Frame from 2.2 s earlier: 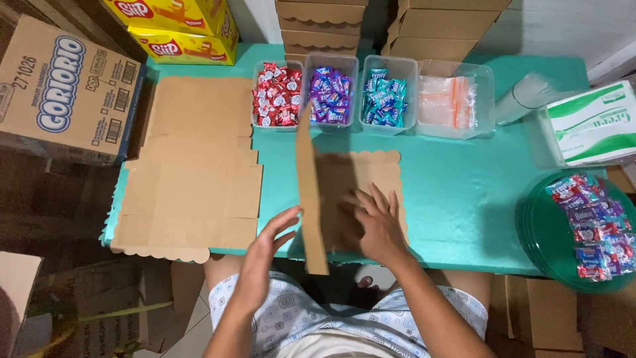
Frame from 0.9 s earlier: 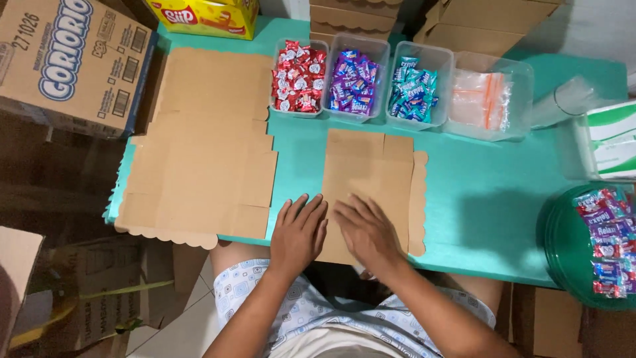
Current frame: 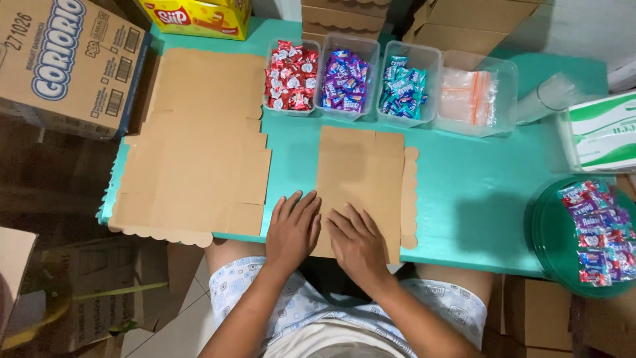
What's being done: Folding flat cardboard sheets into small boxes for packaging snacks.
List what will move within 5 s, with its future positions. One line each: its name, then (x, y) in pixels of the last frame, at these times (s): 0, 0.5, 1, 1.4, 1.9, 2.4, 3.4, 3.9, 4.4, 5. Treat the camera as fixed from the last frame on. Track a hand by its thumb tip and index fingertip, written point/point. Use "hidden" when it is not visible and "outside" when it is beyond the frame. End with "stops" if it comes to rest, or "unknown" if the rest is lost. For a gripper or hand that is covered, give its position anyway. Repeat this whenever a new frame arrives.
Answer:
brown scalloped cardboard box blank: (363, 191) (362, 196) (379, 200) (403, 207) (373, 207) (369, 205) (360, 199) (355, 198) (358, 202) (353, 205)
left hand: (319, 214)/(319, 197) (316, 219)/(320, 202) (333, 230)/(341, 214) (350, 228)/(357, 211) (290, 208)/(271, 186) (360, 228)/(363, 201) (429, 236)/(447, 217) (418, 236)/(442, 225) (418, 239)/(441, 226) (401, 223)/(414, 216)
right hand: (333, 232)/(326, 223) (396, 210)/(410, 196) (412, 205)/(414, 202) (451, 222)/(404, 206) (332, 227)/(332, 209) (440, 219)/(451, 202) (451, 241)/(442, 228) (452, 242)/(447, 227) (445, 178)/(440, 161) (431, 233)/(453, 214)

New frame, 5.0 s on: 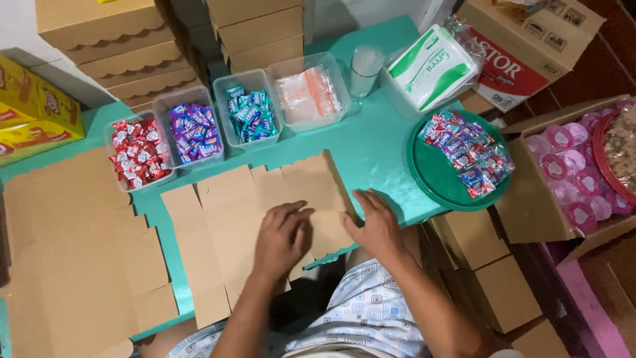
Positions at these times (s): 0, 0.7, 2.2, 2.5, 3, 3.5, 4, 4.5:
brown scalloped cardboard box blank: (258, 229) (280, 219) (252, 219) (253, 220) (252, 223) (255, 226) (308, 205) (270, 219)
left hand: (303, 225)/(312, 213) (286, 246)/(286, 228) (249, 217)/(225, 199) (250, 218)/(227, 198) (252, 221)/(228, 199) (246, 221)/(230, 193) (261, 255)/(258, 236) (233, 235)/(236, 225)
right hand: (343, 218)/(354, 192) (370, 206)/(369, 201) (303, 247)/(295, 239) (290, 199)/(282, 190) (292, 217)/(281, 204) (294, 281)/(307, 212) (369, 215)/(370, 208) (300, 277)/(293, 237)

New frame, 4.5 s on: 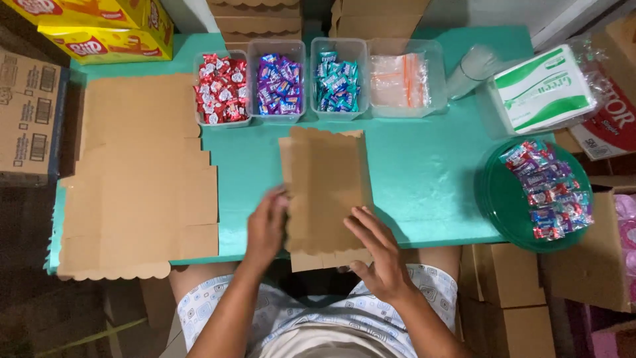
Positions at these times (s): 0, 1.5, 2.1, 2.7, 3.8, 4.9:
brown scalloped cardboard box blank: (326, 197) (322, 191) (327, 197) (359, 196) (359, 199) (351, 159)
left hand: (283, 202)/(285, 192) (303, 213)/(291, 190) (300, 221)/(307, 176) (374, 231)/(372, 204) (270, 176)/(253, 164) (246, 236)/(239, 215)
right hand: (350, 263)/(346, 221) (359, 210)/(357, 189) (360, 225)/(357, 204) (459, 208)/(455, 202) (433, 222)/(453, 201) (456, 108)/(469, 85)

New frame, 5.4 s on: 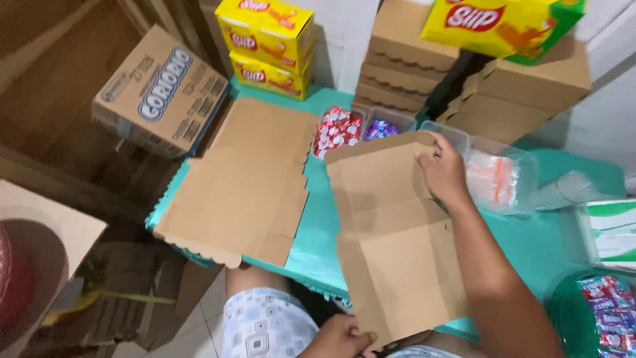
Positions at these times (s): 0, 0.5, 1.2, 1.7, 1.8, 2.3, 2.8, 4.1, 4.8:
brown scalloped cardboard box blank: (396, 231) (381, 240) (398, 241) (402, 247) (403, 248) (400, 245) (398, 248) stops
left hand: (367, 340)/(370, 340) (395, 355)/(397, 357) (299, 183)/(311, 179) (327, 191)/(324, 180) (331, 192)/(328, 180) (328, 211)/(326, 198) (324, 212)/(326, 209) stops
right hand: (420, 158)/(426, 135) (386, 163)/(384, 142) (358, 208)/(357, 190) (350, 201)/(351, 188) (338, 198)/(344, 184) (340, 203)/(341, 197) (340, 206)/(336, 200) (342, 213)/(339, 209) (340, 213)/(339, 210)

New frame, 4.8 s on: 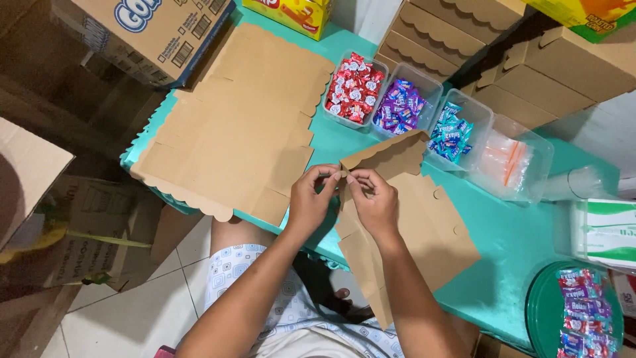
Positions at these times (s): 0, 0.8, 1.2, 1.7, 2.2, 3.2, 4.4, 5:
brown scalloped cardboard box blank: (405, 227) (404, 225) (406, 225) (407, 226) (408, 225) (410, 225) (405, 227) (389, 227)
left hand: (336, 173)/(338, 176) (343, 178)/(340, 178) (340, 181)/(340, 181) (337, 180)/(337, 180) (338, 182)/(339, 181) (339, 183)/(343, 184) (333, 183)/(342, 177) (363, 210)/(360, 175)
right hand: (350, 181)/(349, 177) (350, 182)/(350, 179) (350, 184)/(352, 180) (349, 182)/(346, 179) (353, 181)/(349, 179) (349, 186)/(350, 181) (346, 188)/(354, 188) (373, 190)/(373, 195)

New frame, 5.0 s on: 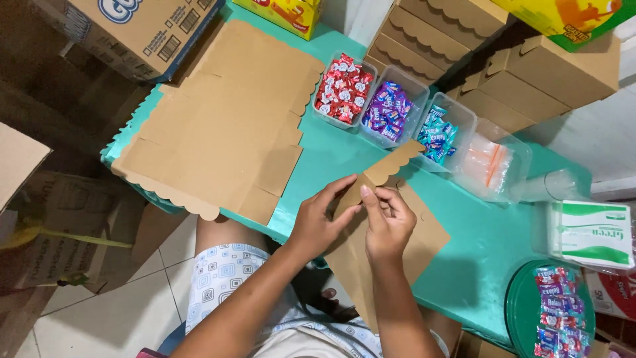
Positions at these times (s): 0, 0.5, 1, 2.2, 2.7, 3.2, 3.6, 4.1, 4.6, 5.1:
brown scalloped cardboard box blank: (383, 227) (403, 223) (386, 229) (418, 255) (409, 250) (409, 252) (407, 252) (406, 253) (407, 256) (413, 255)
left hand: (358, 210)/(354, 175) (353, 207)/(348, 167) (310, 194)/(307, 166) (311, 205)/(309, 202) (312, 207)/(313, 205) (312, 208)/(313, 206) (312, 208)/(314, 205) (310, 207)/(313, 203) (310, 198)/(314, 197) (315, 193)/(319, 197)
right hand: (367, 190)/(367, 195) (351, 193)/(357, 191) (402, 170)/(413, 160) (334, 206)/(329, 195) (326, 203)/(323, 199) (323, 206)/(318, 201) (322, 204)/(320, 204) (320, 207)/(318, 202) (323, 212)/(325, 208) (331, 211)/(329, 206)

